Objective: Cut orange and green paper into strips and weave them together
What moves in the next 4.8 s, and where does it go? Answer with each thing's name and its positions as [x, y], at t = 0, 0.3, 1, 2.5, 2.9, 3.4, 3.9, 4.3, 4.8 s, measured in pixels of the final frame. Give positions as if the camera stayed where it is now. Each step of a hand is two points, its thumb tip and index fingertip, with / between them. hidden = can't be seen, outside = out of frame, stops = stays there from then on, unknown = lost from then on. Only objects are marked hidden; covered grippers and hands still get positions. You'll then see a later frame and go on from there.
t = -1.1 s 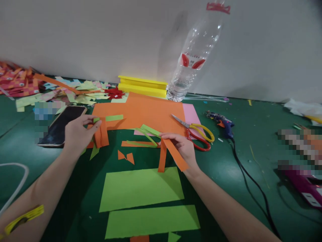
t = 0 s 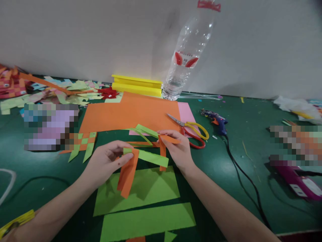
interlocked green and orange paper strips: [135, 161] [137, 165] [142, 175] [142, 178] [142, 174] [139, 164] [135, 160] [133, 156] [132, 153]
folded orange paper strip: [164, 145] [164, 145] [158, 155] [158, 156] [158, 159] [153, 157] [150, 168] [151, 165] [143, 162]
left hand: [130, 154]/[131, 151] [134, 160]/[133, 157] [140, 168]/[139, 166] [140, 173]/[141, 169] [140, 167]/[140, 164] [138, 161]/[137, 156] [135, 155]/[135, 151] [133, 151]/[132, 147] [132, 148]/[130, 145]
right hand: [161, 138]/[161, 135] [159, 141]/[159, 138] [160, 144]/[152, 137] [164, 144]/[154, 137] [164, 145]/[154, 140] [163, 148]/[156, 140] [152, 157]/[149, 143] [148, 158]/[148, 134] [148, 155]/[144, 154]

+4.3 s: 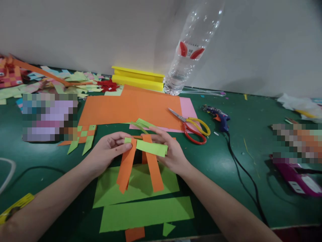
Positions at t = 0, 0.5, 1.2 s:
folded orange paper strip: [151, 159] [144, 156] [143, 156]
right hand: [149, 152]/[149, 128] [149, 149]/[144, 148] [149, 152]/[143, 152]

